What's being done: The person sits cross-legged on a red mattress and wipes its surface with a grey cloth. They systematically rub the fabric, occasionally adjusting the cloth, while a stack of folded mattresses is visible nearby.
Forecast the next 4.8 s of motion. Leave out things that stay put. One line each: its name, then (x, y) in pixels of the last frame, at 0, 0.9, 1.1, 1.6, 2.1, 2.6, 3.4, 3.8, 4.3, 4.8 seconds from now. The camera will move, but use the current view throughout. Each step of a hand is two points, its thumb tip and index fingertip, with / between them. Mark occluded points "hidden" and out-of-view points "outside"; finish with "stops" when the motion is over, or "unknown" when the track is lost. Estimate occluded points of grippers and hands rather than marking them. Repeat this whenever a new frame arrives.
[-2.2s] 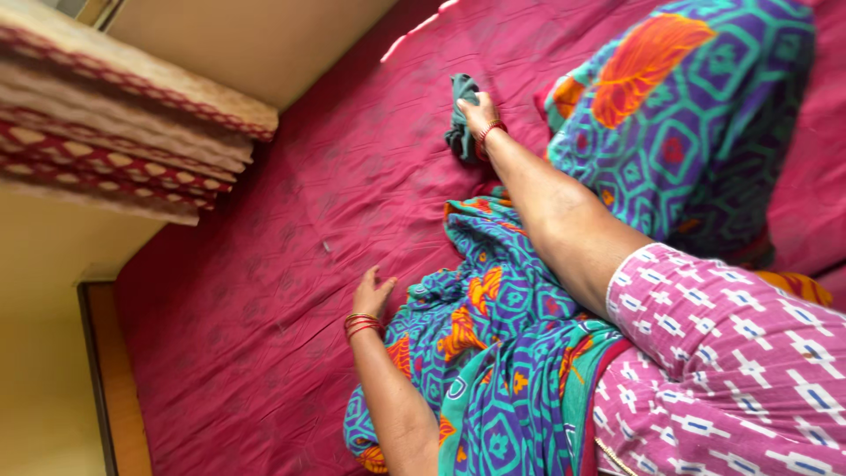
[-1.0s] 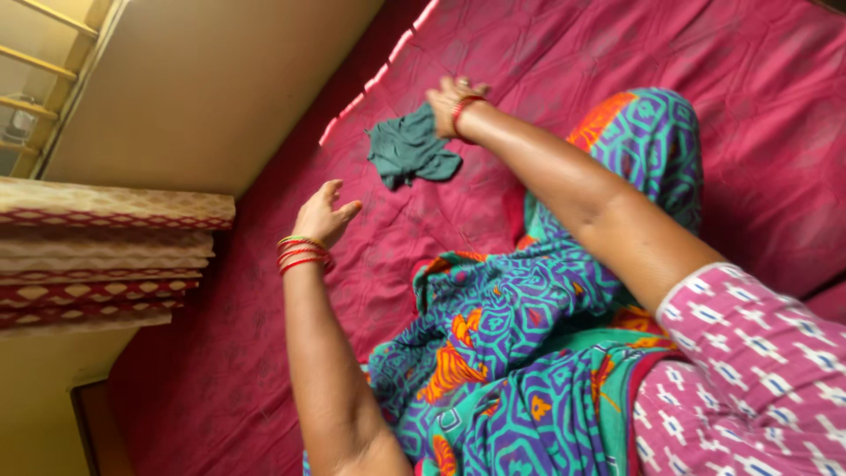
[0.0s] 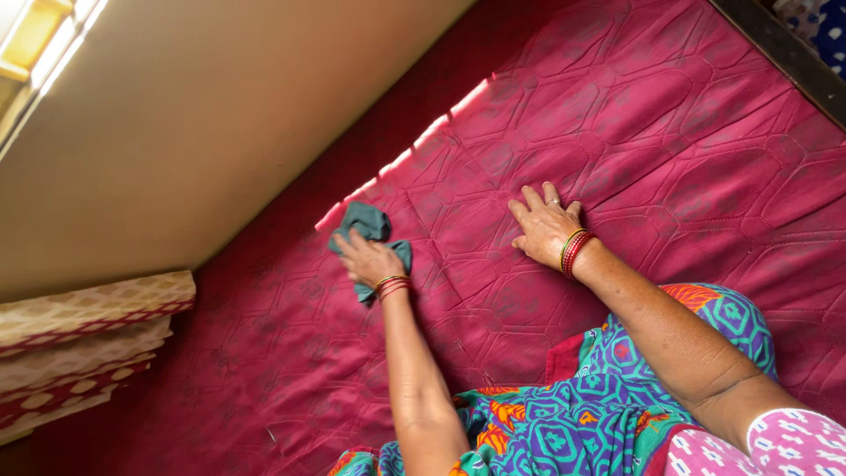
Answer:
grey-green cloth: (370, 249) (484, 155) (447, 117) (485, 132) (510, 109) (544, 147) (650, 155) (425, 185) (533, 243) (501, 258)
left hand: (376, 243)/(355, 228) (493, 157)/(497, 140) (452, 123)/(441, 105) (489, 145)/(495, 116) (534, 128)/(541, 90) (567, 170)/(563, 135) (642, 198)/(674, 167) (450, 218)/(442, 182) (529, 279)/(543, 250) (531, 284)/(522, 253)
right hand: (516, 245)/(512, 201) (519, 220)/(520, 184) (521, 221)/(524, 183) (516, 200)/(528, 171) (525, 167)/(544, 131) (538, 152)/(550, 121) (550, 142)/(566, 107) (540, 162)/(557, 131) (545, 175)/(560, 147) (547, 175)/(562, 148)

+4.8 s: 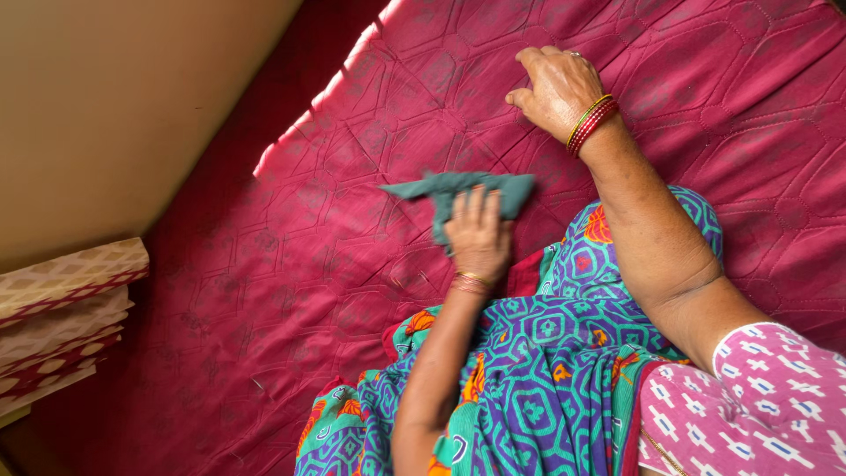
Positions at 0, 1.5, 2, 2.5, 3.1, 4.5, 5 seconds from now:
grey-green cloth: (471, 201) outside (461, 44) (430, 10) outside (380, 180) (378, 178)
left hand: (506, 224)/(493, 192) outside (490, 128)/(464, 74) (438, 33)/(430, 5) outside (363, 196)/(348, 186) (385, 236)/(382, 240)
right hand: (509, 95)/(523, 58) (489, 83)/(500, 34) (460, 64)/(467, 26) (482, 64)/(488, 25) (491, 113)/(484, 112) (387, 155)/(388, 140) (383, 174)/(376, 162)

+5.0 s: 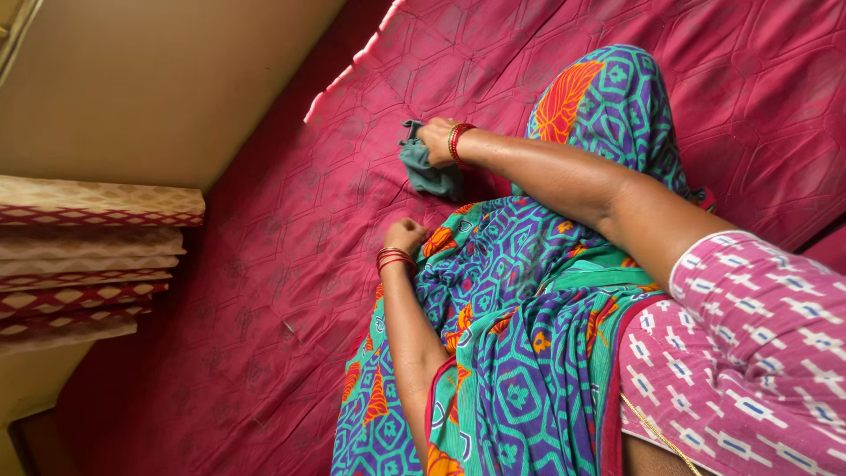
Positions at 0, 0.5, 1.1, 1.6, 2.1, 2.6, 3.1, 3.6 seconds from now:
grey-green cloth: (428, 164) (417, 163) (446, 137) (466, 147) (462, 107) (471, 111) (469, 151) (477, 87)
left hand: (424, 224)/(419, 229) (383, 182)/(360, 175) (468, 172)/(430, 132) (493, 179)/(455, 149) (485, 144)/(450, 112) (506, 143)/(461, 110) (494, 181)/(476, 152) (488, 139)/(455, 94)
right hand: (435, 160)/(429, 149) (429, 136)/(421, 93) (464, 163)/(442, 125) (473, 161)/(469, 148) (482, 122)/(472, 103) (484, 119)/(485, 97) (489, 166)/(491, 152) (493, 109)/(485, 86)

